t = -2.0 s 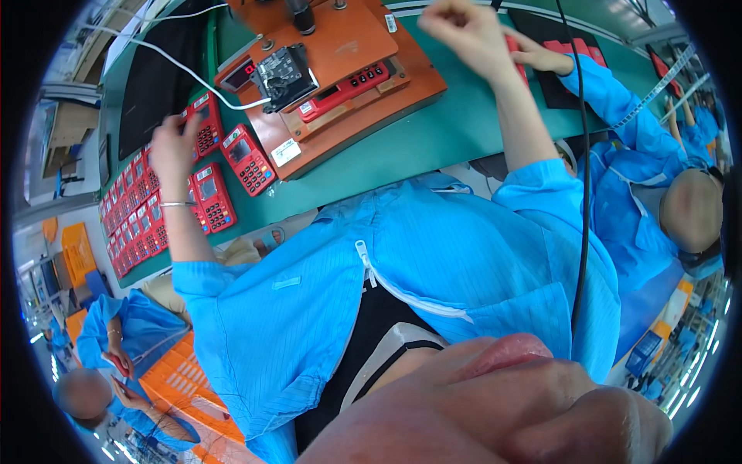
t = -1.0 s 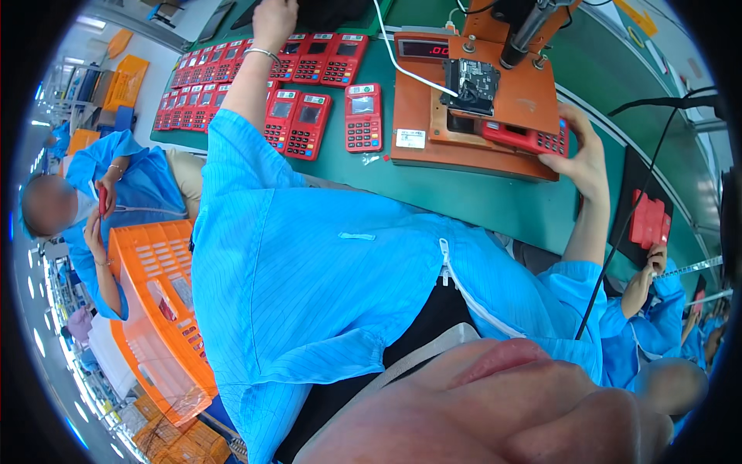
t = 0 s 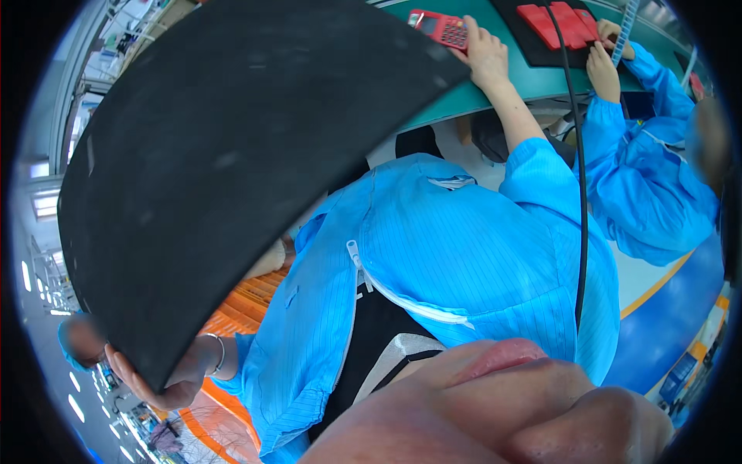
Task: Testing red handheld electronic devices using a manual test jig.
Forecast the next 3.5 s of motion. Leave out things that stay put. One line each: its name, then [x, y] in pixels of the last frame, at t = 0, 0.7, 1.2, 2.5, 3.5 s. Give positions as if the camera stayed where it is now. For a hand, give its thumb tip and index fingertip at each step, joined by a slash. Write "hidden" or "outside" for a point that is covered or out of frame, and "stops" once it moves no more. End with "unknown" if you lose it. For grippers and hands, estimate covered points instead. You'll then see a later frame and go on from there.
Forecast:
red handheld keypad device: [441, 29] [546, 48] [535, 36] [479, 14] [360, 37]
black foam mat: [232, 162] [444, 38] [461, 31] [400, 37] [400, 37]
left hand: [149, 382]/[119, 365] [390, 118]/[404, 100] [434, 92]/[444, 77] [317, 149]/[312, 136] [217, 117]/[218, 123]
right hand: [450, 48]/[466, 20] [566, 47]/[548, 42] [555, 29]/[535, 27] [471, 25]/[494, 22] [316, 87]/[303, 59]

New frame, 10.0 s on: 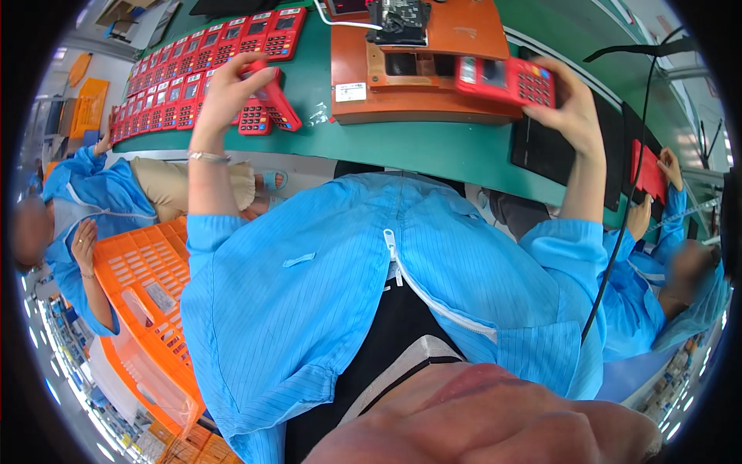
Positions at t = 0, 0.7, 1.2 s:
red handheld keypad device: [506, 81] [563, 117] [563, 117]
red handheld keypad device: [274, 97] [358, 64] [399, 55]
left hand: [268, 71]/[266, 59] [317, 32]/[327, 44] [370, 39]/[373, 26]
right hand: [526, 111]/[533, 63] [580, 140]/[553, 140] [595, 86]/[580, 70]

